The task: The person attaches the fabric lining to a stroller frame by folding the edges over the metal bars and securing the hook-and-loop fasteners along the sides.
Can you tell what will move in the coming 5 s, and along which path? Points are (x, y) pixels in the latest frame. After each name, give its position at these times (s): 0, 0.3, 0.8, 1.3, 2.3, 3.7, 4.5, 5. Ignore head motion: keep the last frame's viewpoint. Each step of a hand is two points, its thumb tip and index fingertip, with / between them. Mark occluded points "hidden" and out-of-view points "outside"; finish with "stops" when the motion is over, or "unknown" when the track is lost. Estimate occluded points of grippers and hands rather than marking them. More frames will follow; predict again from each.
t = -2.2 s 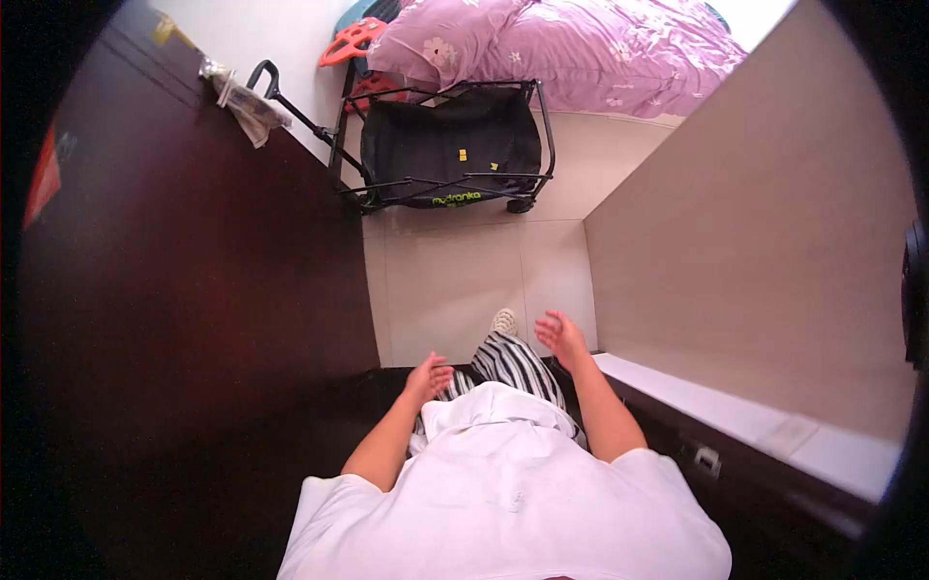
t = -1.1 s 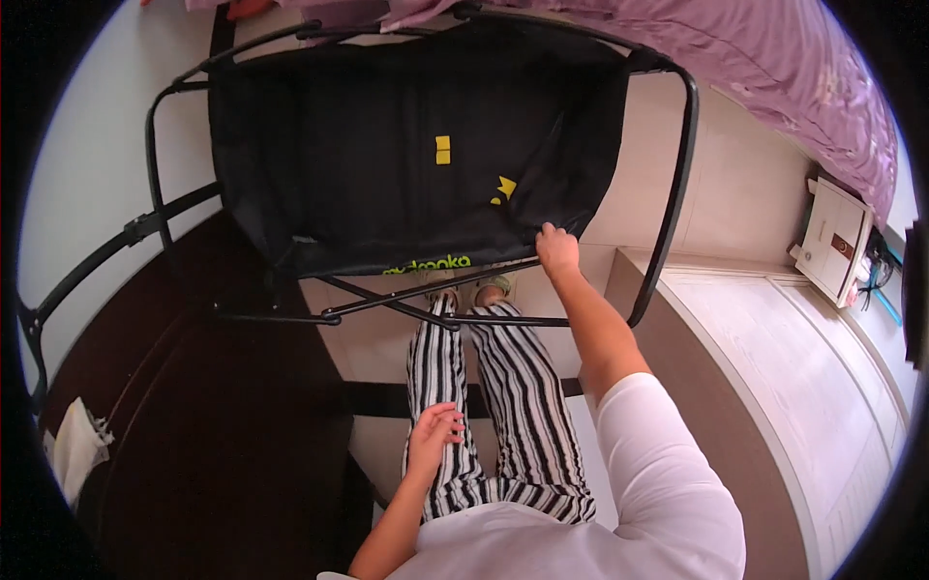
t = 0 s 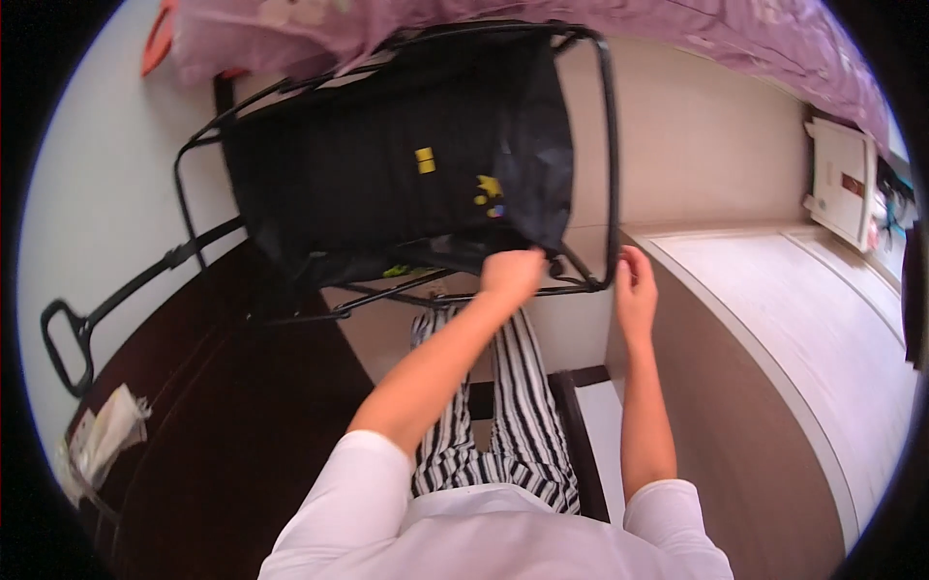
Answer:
black fabric wagon liner: (406, 157) (400, 159) (416, 138) (416, 121) (431, 122) (425, 112) (439, 116) (461, 129)
left hand: (539, 266)/(530, 266) (566, 259)/(568, 250) (400, 260)/(400, 239) (447, 276)/(458, 248) (580, 237)/(599, 227) (565, 220)/(566, 209) (563, 245)/(572, 245) (599, 277)/(613, 279)
right hand: (624, 264)/(625, 250) (548, 254)/(530, 236) (599, 219)/(605, 222) (603, 233)/(599, 224) (611, 231)/(610, 223) (640, 210)/(632, 219) (631, 253)/(636, 250) (612, 285)/(626, 289)

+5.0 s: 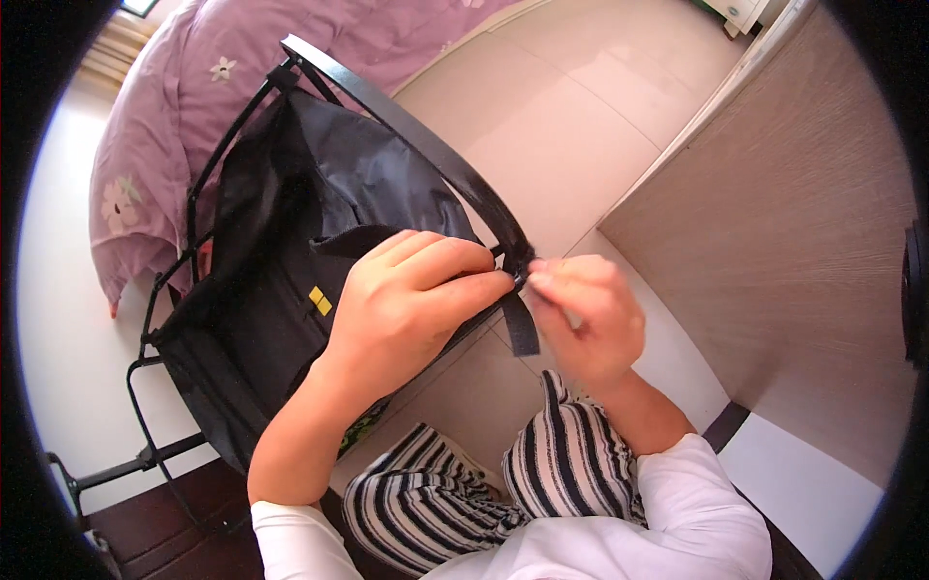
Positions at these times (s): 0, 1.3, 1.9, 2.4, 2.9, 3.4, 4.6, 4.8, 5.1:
black fabric wagon liner: (305, 261) (267, 285) (303, 273) (315, 271) (312, 269) (309, 269) (290, 292) (290, 291) (299, 276)
left hand: (474, 298)/(496, 279) (488, 302)/(487, 293) (454, 294)/(452, 282) (446, 257)/(449, 240) (452, 312)/(440, 298) (439, 302)/(433, 279) (469, 244)/(472, 237) (480, 236)/(476, 234) (491, 247)/(465, 217)
right hand: (530, 296)/(541, 276) (509, 313)/(507, 282) (507, 302)/(512, 240) (488, 290)/(494, 241) (510, 298)/(507, 274) (523, 266)/(500, 237) (550, 233)/(535, 215) (514, 209)/(490, 199) (540, 192)/(519, 171)

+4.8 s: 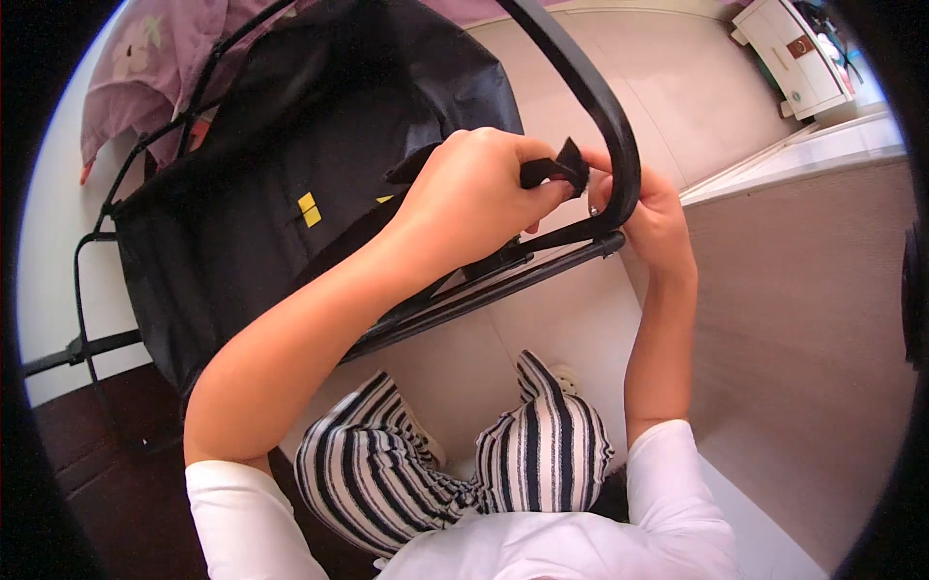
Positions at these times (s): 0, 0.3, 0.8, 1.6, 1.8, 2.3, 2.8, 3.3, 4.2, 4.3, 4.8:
black fabric wagon liner: (308, 181) (331, 164) (350, 162) (431, 134) (398, 141) (376, 148) (375, 154) (368, 158) (369, 167) (359, 171) (326, 181)
left hand: (562, 194)/(552, 191) (569, 211)/(551, 169) (560, 191)/(544, 161) (551, 243)/(588, 242) (533, 264)/(564, 257) (532, 287)/(553, 269) (579, 247)/(551, 255) (547, 254)/(533, 243) (510, 279)/(525, 262) (504, 266)/(519, 257) (478, 243)/(507, 246)
right hand: (598, 182)/(576, 163) (631, 178)/(617, 149) (577, 165)/(574, 149) (603, 252)/(628, 249) (570, 266)/(602, 247) (537, 317)/(597, 255) (561, 290)/(603, 259) (510, 360)/(543, 339) (543, 352)/(567, 345) (536, 362)/(555, 359) (569, 362)/(592, 352)

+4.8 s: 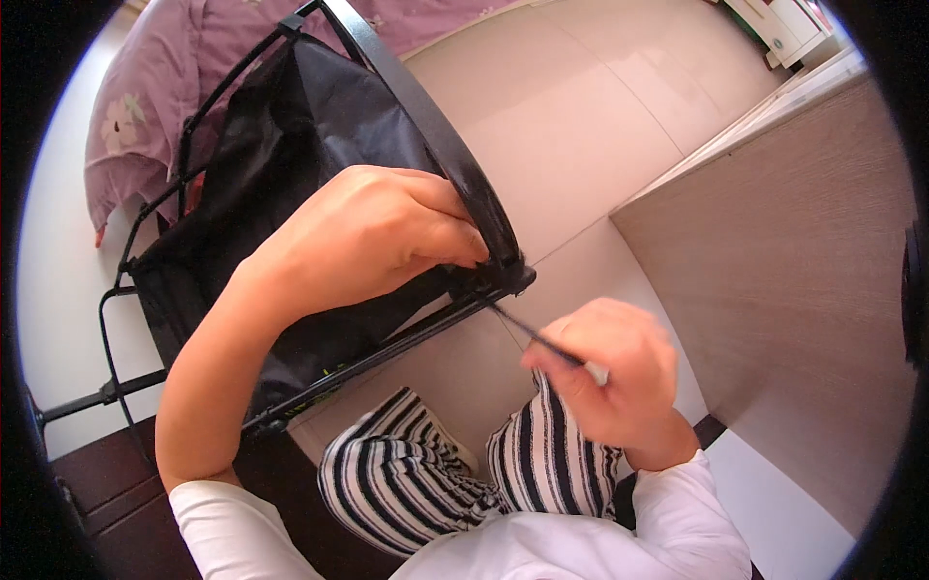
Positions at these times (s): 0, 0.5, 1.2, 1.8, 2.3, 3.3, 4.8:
black fabric wagon liner: (290, 220) (305, 210) (290, 215) (263, 257) (277, 248) (273, 227) (315, 171)
left hand: (439, 251)/(466, 249) (449, 279)/(466, 270) (436, 286)/(446, 272) (279, 275)/(284, 254) (364, 149)/(391, 172) (315, 109)/(334, 78) outside
right hand: (537, 352)/(552, 339) (578, 250)/(582, 249) (491, 242)/(480, 241) (502, 290)/(496, 259) (428, 135)/(428, 57) outside (557, 108)/(563, 167)

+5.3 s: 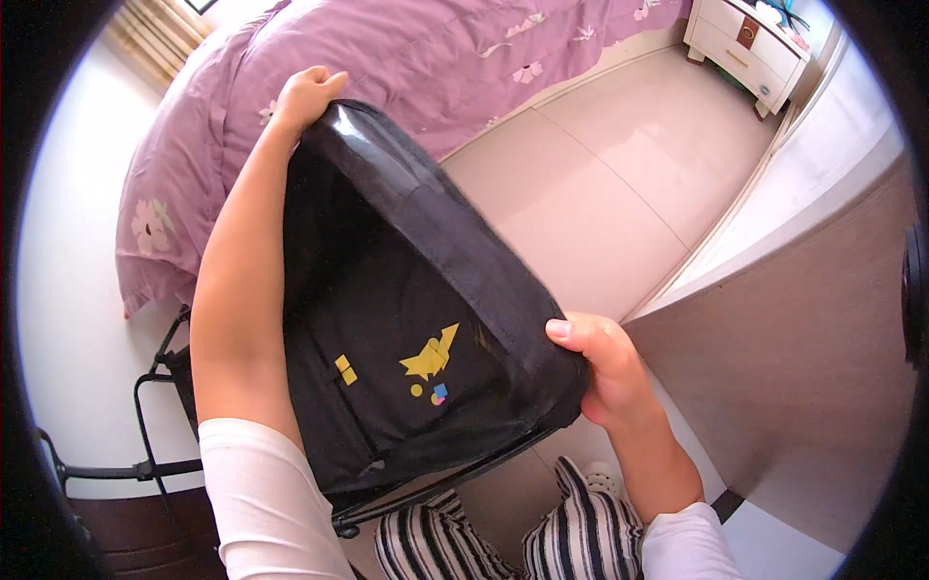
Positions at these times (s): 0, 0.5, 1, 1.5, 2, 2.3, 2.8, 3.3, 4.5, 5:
black fabric wagon liner: (377, 326) (374, 332) (359, 343) (357, 342) (356, 336) (356, 343) (355, 350) (364, 349) (356, 352) (353, 356)
left hand: (345, 78)/(325, 94) (337, 71)/(319, 83) (394, 193)/(424, 205) (415, 193)/(427, 201) (428, 195)/(439, 209) (433, 198)/(443, 210) (433, 196)/(422, 193) (432, 207)/(433, 183) (444, 217)/(458, 227) (454, 218)/(465, 223)
right hand: (556, 320)/(516, 328) (451, 205)/(432, 228) (448, 187)/(422, 210) (464, 166)/(446, 185) (463, 177)/(445, 189) (465, 179)/(445, 191) (468, 176)/(451, 184) (460, 179)/(457, 183) (461, 183)/(456, 186) (463, 185)/(455, 192)

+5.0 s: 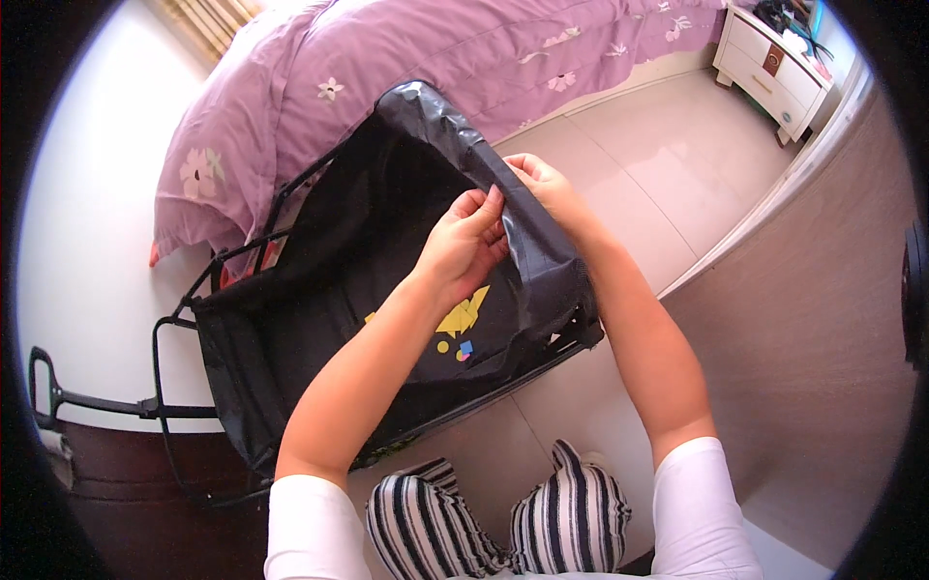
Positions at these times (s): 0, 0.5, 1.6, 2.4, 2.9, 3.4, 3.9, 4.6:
black fabric wagon liner: (389, 297) (386, 297) (385, 296) (360, 320) (297, 361) (291, 371) (295, 366) (344, 316)
black metal folding wagon frame: (382, 304) (382, 304) (382, 304) (348, 330) (317, 349) (371, 315) (352, 325) (338, 325)
left hand: (492, 188)/(500, 195) (486, 184)/(450, 174) (462, 113)/(430, 100) (263, 382)/(255, 350) (179, 446)/(168, 420) (186, 455)/(172, 434) (184, 440)/(178, 424) (194, 453)/(188, 441)
right hand: (502, 162)/(494, 170) (510, 146)/(505, 137) (469, 105)/(468, 100) (516, 147)/(483, 96) (576, 97)/(550, 59) (312, 401)/(302, 381) (289, 438)/(272, 439) (313, 408)/(329, 385)

